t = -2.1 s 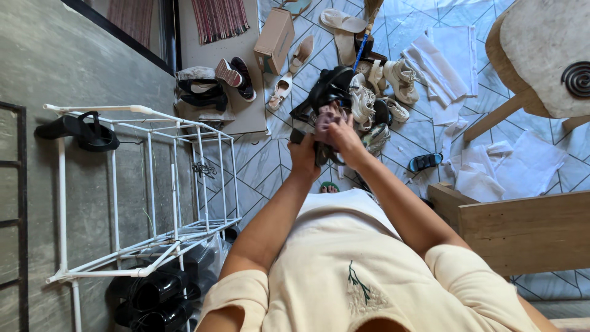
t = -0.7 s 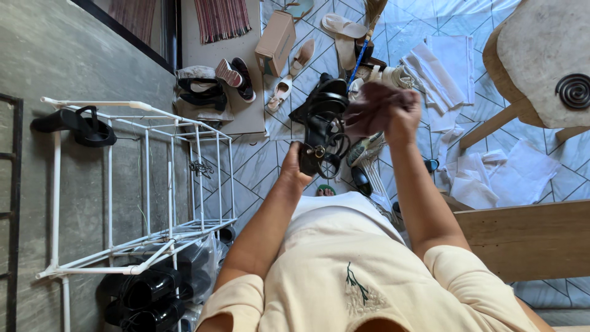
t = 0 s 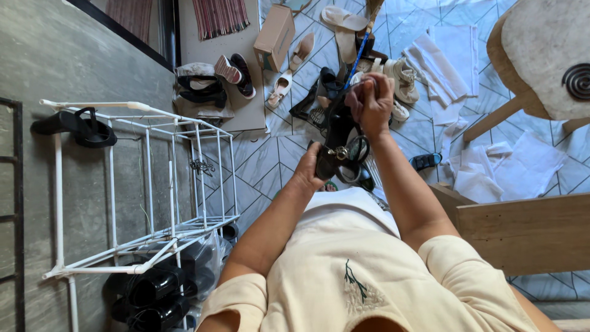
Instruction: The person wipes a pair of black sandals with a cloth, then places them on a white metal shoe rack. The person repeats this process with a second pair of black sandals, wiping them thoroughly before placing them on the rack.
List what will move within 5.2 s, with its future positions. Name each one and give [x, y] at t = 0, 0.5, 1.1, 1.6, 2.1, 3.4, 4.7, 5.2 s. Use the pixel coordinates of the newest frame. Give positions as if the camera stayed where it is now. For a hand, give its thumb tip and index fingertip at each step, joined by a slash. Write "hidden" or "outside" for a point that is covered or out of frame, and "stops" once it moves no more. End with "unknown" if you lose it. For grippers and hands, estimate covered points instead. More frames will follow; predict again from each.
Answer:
black high-heeled strappy sandal: [339, 136] [338, 128] [335, 115] [335, 113] [337, 119] [316, 89] [301, 125] [300, 132]
mauve cloth: [361, 95] [362, 99] [344, 120] [342, 122] [349, 132] [340, 148] [343, 117] [342, 118]
left hand: [321, 141]/[331, 144] [320, 138]/[327, 139] [325, 137]/[332, 135] [315, 132]/[329, 134] [320, 134]/[329, 130] [323, 127]/[307, 124] [334, 128]/[333, 134] [337, 142]/[329, 145]
right hand: [369, 83]/[365, 82] [360, 83]/[367, 75] [340, 106]/[350, 96] [334, 114]/[335, 110] [344, 117]/[338, 114] [331, 141]/[347, 107] [357, 124]/[345, 114] [335, 123]/[339, 98]

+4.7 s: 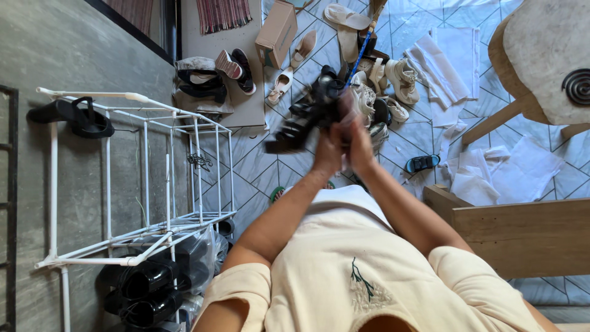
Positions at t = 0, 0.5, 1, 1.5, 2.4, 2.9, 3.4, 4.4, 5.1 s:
black high-heeled strappy sandal: [304, 120] [303, 127] [307, 133] [340, 133] [331, 132] [318, 134] [274, 146] [213, 131] [118, 166]
mauve cloth: [347, 113] [346, 114] [343, 121] [343, 164] [355, 145] [345, 156] [301, 152] [213, 136] [166, 179]
left hand: [337, 124]/[336, 129] [340, 138]/[332, 140] [341, 161]/[327, 159] [338, 145]/[337, 135] [332, 135]/[324, 127] [319, 146]/[312, 131] [264, 155]/[267, 141] [212, 126]/[227, 125] [99, 161]/[86, 174]
right hand: [361, 119]/[349, 110] [339, 118]/[343, 93] [339, 134]/[340, 116] [358, 117]/[344, 127] [365, 118]/[350, 122] [342, 121]/[332, 122] [309, 117]/[288, 130] [201, 149]/[204, 135] [152, 173]/[138, 166]

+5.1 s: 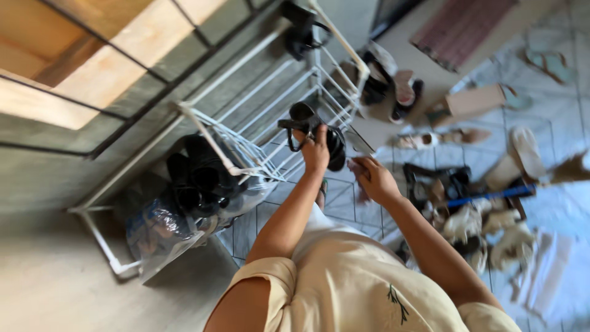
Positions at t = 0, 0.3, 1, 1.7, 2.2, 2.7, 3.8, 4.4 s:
black high-heeled strappy sandal: [313, 132] [250, 101] [219, 98] [224, 105] [226, 136] stops
black high-heeled strappy sandal: [419, 217] [419, 217] [419, 217] [419, 217] [419, 217] [419, 217] [430, 231] [428, 242]
mauve cloth: [360, 180] [301, 141] [264, 135] [278, 144] [328, 167] [387, 235] [453, 271] [468, 288]
left hand: [323, 124]/[301, 121] [254, 102]/[243, 97] [228, 104]/[216, 101] [219, 117]/[221, 116] [320, 163]/[327, 167] [392, 230]/[385, 229] [429, 256]/[429, 248] [420, 245]/[422, 241]
right hand: [355, 167]/[352, 155] [300, 136]/[290, 121] [259, 131]/[258, 131] [275, 141]/[274, 140] [330, 170]/[334, 152] [392, 245]/[397, 233] [456, 286]/[452, 280] [463, 307]/[461, 302]

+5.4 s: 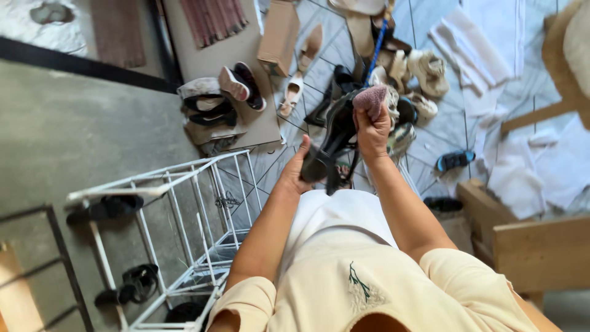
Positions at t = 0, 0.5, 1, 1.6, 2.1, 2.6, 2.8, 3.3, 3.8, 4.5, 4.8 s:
black high-heeled strappy sandal: [334, 138] [291, 120] [283, 130] [281, 134] [307, 128] [313, 127] [318, 127] [303, 102] [302, 122] [318, 145] [330, 153]
mauve cloth: [370, 101] [341, 104] [326, 86] [306, 115] [355, 99] [346, 98] [346, 113] [361, 126] [325, 120] [343, 109] [352, 90]
left hand: [307, 139]/[322, 151] [282, 141]/[271, 133] [287, 150]/[265, 138] [290, 151]/[270, 142] [302, 155]/[283, 141] [308, 158]/[293, 143] [301, 142]/[292, 132] [283, 128]/[305, 127] [300, 136]/[320, 145] [319, 152]/[335, 170] [317, 155]/[335, 176]
right hand: [358, 107]/[364, 102] [352, 117]/[349, 97] [317, 88]/[317, 75] [304, 126]/[298, 121] [336, 95]/[330, 95] [356, 88]/[347, 90] [355, 89]/[327, 95] [387, 118]/[359, 106] [316, 138]/[321, 119] [338, 129]/[345, 90] [354, 100]/[348, 101]

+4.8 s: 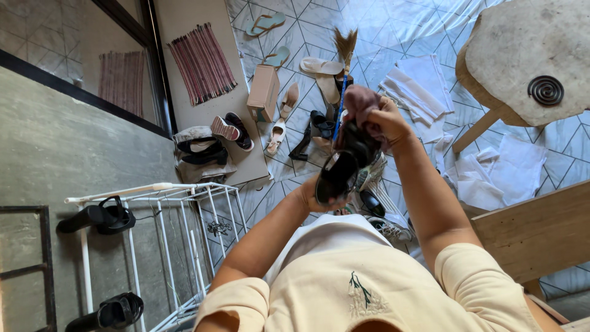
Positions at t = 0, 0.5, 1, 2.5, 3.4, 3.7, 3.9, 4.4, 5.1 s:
black high-heeled strappy sandal: [346, 161] [355, 153] [346, 145] [319, 119] [347, 133] [331, 122] [316, 126] [333, 133] [337, 140]
mauve cloth: [362, 109] [397, 94] [377, 111] [366, 138] [371, 142] [372, 144] [352, 135] [365, 139] [361, 151]
left hand: [334, 164]/[351, 180] [342, 153]/[355, 157] [345, 150]/[353, 143] [312, 131]/[330, 128] [339, 136]/[342, 142] [325, 131]/[334, 135] [330, 130]/[337, 133] [327, 131]/[341, 130] [333, 140]/[342, 140]
right hand: [364, 116]/[360, 118] [412, 82]/[410, 79] [388, 97]/[374, 92] [364, 135]/[346, 128] [347, 142]/[345, 141] [366, 130]/[352, 130] [352, 142]/[348, 130] [386, 121]/[370, 134] [345, 147]/[351, 136]

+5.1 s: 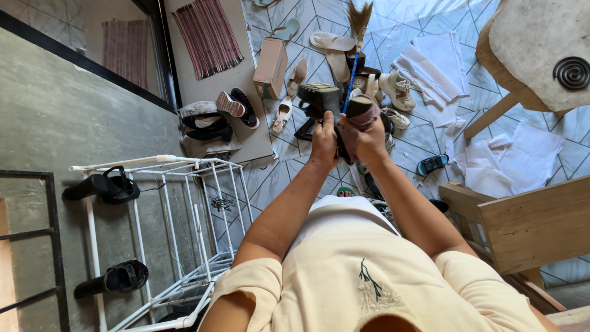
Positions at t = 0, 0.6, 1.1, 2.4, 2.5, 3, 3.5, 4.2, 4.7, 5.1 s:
black high-heeled strappy sandal: [332, 111] [340, 115] [355, 107] [345, 125] [341, 122] [340, 128] [345, 122] [326, 123] [324, 122] [316, 114]
mauve cloth: [358, 124] [362, 158] [363, 153] [394, 104] [389, 110] [346, 112] [358, 116] [353, 124] [342, 117] [353, 96]
left hand: [327, 111]/[337, 111] [319, 99]/[346, 101] [346, 94]/[358, 92] [326, 109]/[347, 112] [321, 108]/[344, 112] [322, 112]/[346, 113] [328, 105]/[344, 103] [310, 113]/[335, 115] [308, 116]/[328, 117] [307, 111]/[323, 116]
right hand: [341, 120]/[348, 107] [354, 143]/[352, 131] [374, 128]/[368, 127] [385, 102]/[394, 90] [376, 128]/[380, 98] [350, 126]/[355, 115] [358, 130]/[352, 127] [359, 123]/[354, 112] [346, 147]/[336, 118] [343, 145]/[328, 117]

